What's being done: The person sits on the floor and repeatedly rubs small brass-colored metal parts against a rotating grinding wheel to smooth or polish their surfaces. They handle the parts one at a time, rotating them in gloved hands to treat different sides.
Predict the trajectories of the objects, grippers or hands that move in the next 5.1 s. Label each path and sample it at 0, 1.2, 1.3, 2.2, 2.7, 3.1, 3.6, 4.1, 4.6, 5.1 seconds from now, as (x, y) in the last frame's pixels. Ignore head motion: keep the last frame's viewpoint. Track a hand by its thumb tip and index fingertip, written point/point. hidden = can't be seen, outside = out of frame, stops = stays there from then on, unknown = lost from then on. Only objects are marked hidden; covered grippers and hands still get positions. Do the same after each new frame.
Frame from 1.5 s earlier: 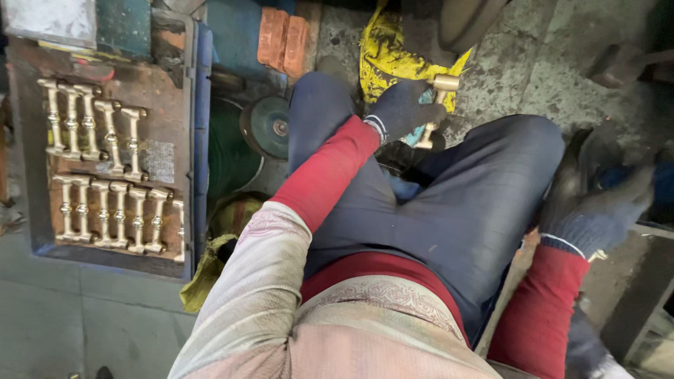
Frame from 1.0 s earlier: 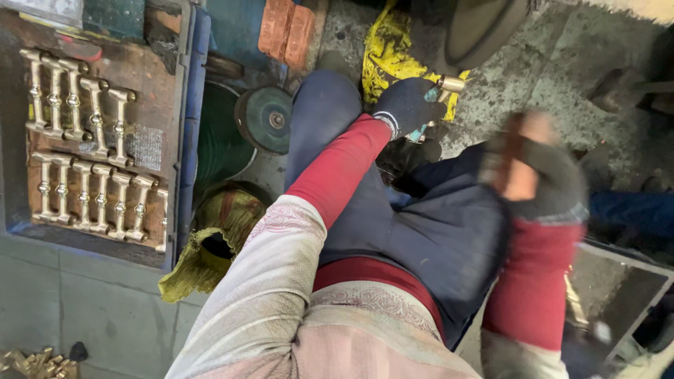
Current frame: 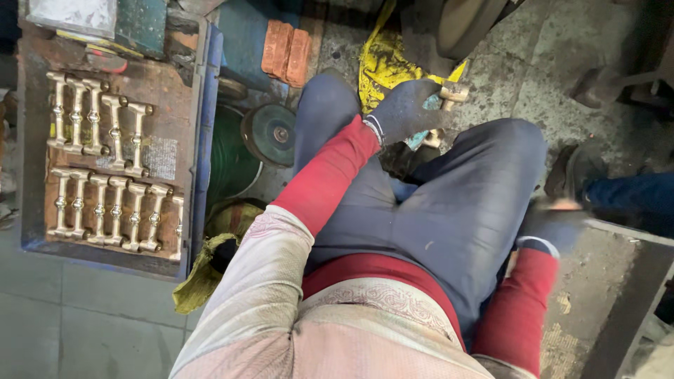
brass T-ended metal part: (444, 112) (445, 78) (445, 74) (425, 94) (418, 91) (420, 90) (433, 118) (443, 86) (447, 67) (440, 75)
orange polishing compound bar: (563, 206) hidden hidden hidden hidden hidden (549, 184) stops
worn teal cloth pad: (423, 126) (418, 109) (418, 105) (413, 97) (404, 88) (405, 85) (397, 112) (418, 109) (428, 98) (421, 93)
left hand: (448, 118)/(446, 100) (432, 78)/(439, 81) (428, 76)/(434, 70) (422, 68)/(420, 71) (418, 58)/(416, 68) (421, 79)/(421, 57) (419, 86)/(432, 80) (436, 91)/(445, 85) (434, 71)/(439, 70) (429, 67)/(431, 73)
right hand: (549, 187)/(589, 199) (459, 76)/(460, 68) (462, 73)/(464, 62) (414, 107)/(410, 95) (417, 79)/(404, 74) (425, 69)/(414, 73) (448, 98)/(418, 111) (433, 106)/(443, 80) (467, 70)/(464, 59) (440, 91)/(444, 89)

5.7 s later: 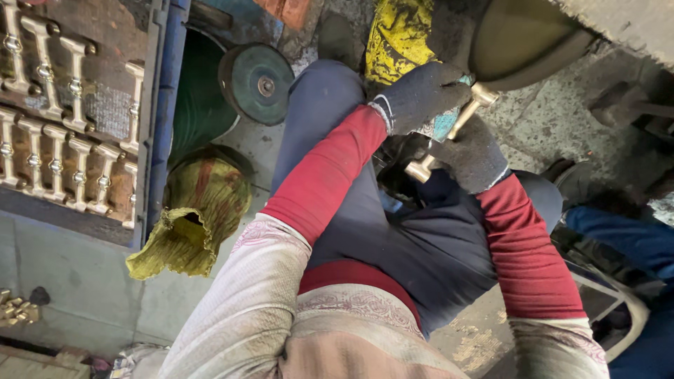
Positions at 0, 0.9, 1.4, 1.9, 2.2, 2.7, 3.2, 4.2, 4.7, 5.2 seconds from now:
brass T-ended metal part: (454, 131) (458, 114) (457, 131) (459, 152) (471, 129) (488, 104) (474, 110) (445, 124) (463, 157) (473, 118)
worn teal cloth pad: (445, 119) (442, 96) (433, 111) (436, 136) (444, 136) (454, 137) (448, 126) (425, 113) (433, 139) (439, 137)
left hand: (464, 95)/(455, 103) (453, 88)/(458, 84) (447, 96)/(451, 97) (463, 147)/(468, 119) (469, 143)/(472, 121) (469, 111)/(471, 108) (472, 100)/(473, 88) (441, 98)/(450, 90) (462, 140)/(476, 108) (457, 106)/(468, 109)
right hand: (430, 140)/(435, 109) (459, 102)/(453, 105) (451, 140)/(445, 128) (450, 166)/(448, 152) (456, 139)/(475, 124) (497, 111)/(506, 95) (446, 135)/(445, 127) (454, 105)/(445, 96) (463, 163)/(457, 136) (473, 131)/(485, 108)

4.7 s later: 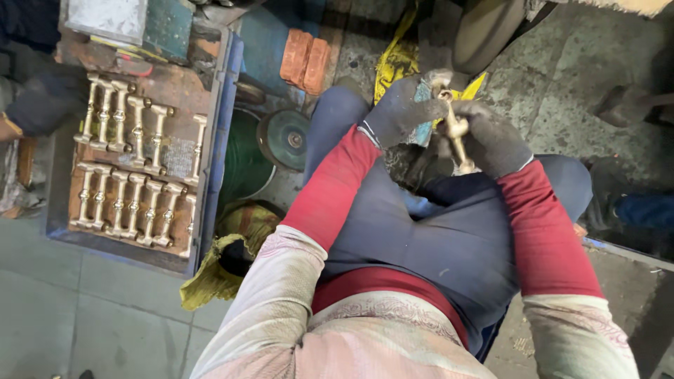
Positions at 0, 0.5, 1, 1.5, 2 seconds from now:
brass T-ended metal part: (454, 126) (459, 109) (464, 111) (453, 129) (441, 135)
worn teal cloth pad: (423, 116) (434, 126) (446, 126) (439, 122) (429, 106)
left hand: (446, 106)/(453, 84) (441, 96)/(453, 99) (455, 102)/(450, 95) (449, 94)/(444, 94) (441, 79)/(443, 88)
right hand: (455, 131)/(445, 113) (462, 113)/(466, 93) (480, 109)/(482, 105) (434, 129)/(429, 118) (427, 115)/(420, 101)

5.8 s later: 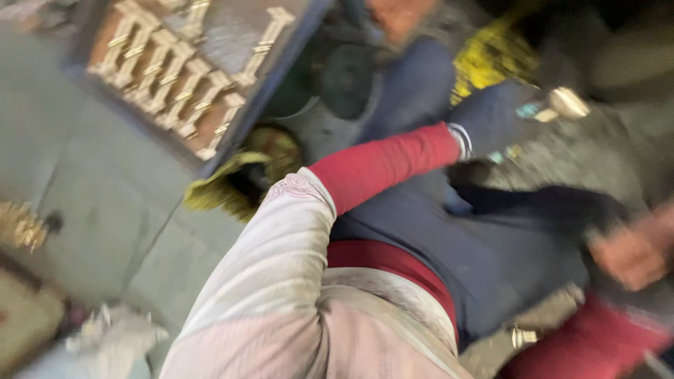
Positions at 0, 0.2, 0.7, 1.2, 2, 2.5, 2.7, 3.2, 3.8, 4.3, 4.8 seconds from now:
brass T-ended metal part: (542, 118) (545, 106) (556, 115) (577, 138) (593, 207) (579, 160) (587, 146) (577, 145) (552, 151) (552, 151) (551, 146)
orange polishing compound bar: (632, 251) (594, 165) (572, 148) (671, 322) (571, 321) stops
worn teal cloth pad: (523, 116) (532, 108) (542, 117) (535, 154) (525, 188) (533, 169) (547, 158) (548, 150) (546, 146) (547, 135) (526, 135)
left hand: (536, 126)/(538, 97) (542, 121)/(536, 106) (551, 127)/(552, 112) (565, 158)/(559, 129) (573, 177)/(591, 165) (567, 153)/(585, 163) (579, 140)/(585, 149) (578, 131)/(571, 137) (575, 126)/(567, 128) (578, 117)/(568, 125) (554, 130)/(559, 130)
right hand: outside (603, 166)/(594, 153) (563, 135)/(561, 132) (635, 309)/outside (548, 195)/(602, 175) (594, 176)/(597, 160) (621, 159)/(623, 146) (567, 154)/(572, 147) (531, 143)/(534, 127) (547, 148)/(548, 127) (557, 135)/(550, 132)

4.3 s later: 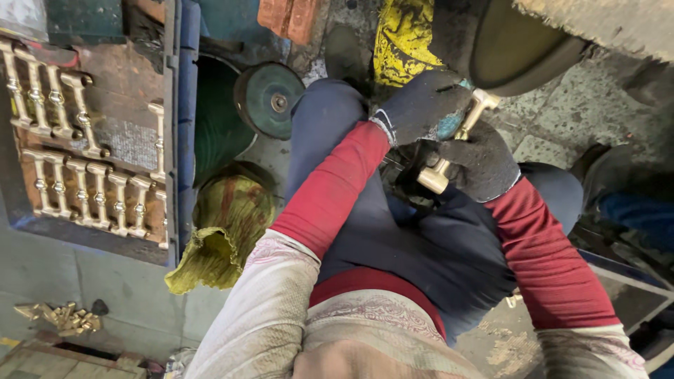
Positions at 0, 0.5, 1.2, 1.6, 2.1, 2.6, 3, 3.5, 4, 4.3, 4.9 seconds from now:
brass T-ended metal part: (459, 139) (459, 128) (470, 138) (495, 109) (490, 103) (466, 129) (457, 135) (459, 121) (470, 139) (494, 104) (487, 97)
worn teal cloth pad: (449, 123) (433, 124) (443, 148) (460, 144) (462, 136) (455, 131) (453, 114) (445, 103) (440, 142) (458, 138) (459, 126)
left hand: (467, 97)/(465, 102) (455, 110)/(461, 106) (473, 153)/(471, 124) (476, 118)/(478, 114) (473, 108)/(471, 108) (470, 101)/(469, 96) (466, 87)/(462, 100) (460, 86)/(467, 85) (458, 121)/(461, 116) (478, 116)/(488, 108) (475, 101)/(475, 95)
right hand: (447, 148)/(441, 122) (455, 123)/(448, 121) (447, 170)/(463, 145) (495, 111)/(506, 98) (481, 106)/(494, 98) (443, 145)/(445, 110) (451, 135)/(443, 109) (468, 100)/(454, 99) (451, 151)/(453, 138) (491, 114)/(502, 89) (480, 107)/(484, 96)

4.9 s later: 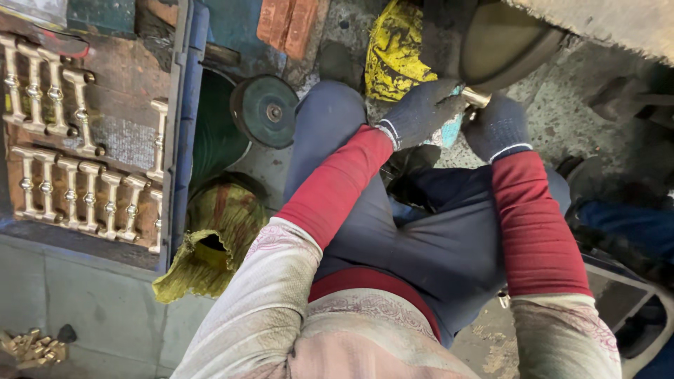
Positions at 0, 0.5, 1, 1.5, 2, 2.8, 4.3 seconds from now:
brass T-ended metal part: (473, 102) (453, 135) (454, 132) (452, 143) (465, 134) (481, 103) (461, 117)
worn teal cloth pad: (449, 127) (443, 127) (438, 117) (422, 119) (444, 146) (455, 136) (438, 108)
left hand: (464, 103)/(463, 99) (458, 102)/(453, 103) (454, 95)/(456, 97) (442, 95)/(446, 105) (469, 150)/(464, 124) (470, 112)/(471, 106) (454, 96)/(461, 90)
right hand: (466, 114)/(469, 103) (436, 144)/(434, 113) (457, 120)/(448, 114) (471, 124)/(442, 130) (454, 160)/(468, 132) (493, 110)/(494, 96) (462, 109)/(454, 103)

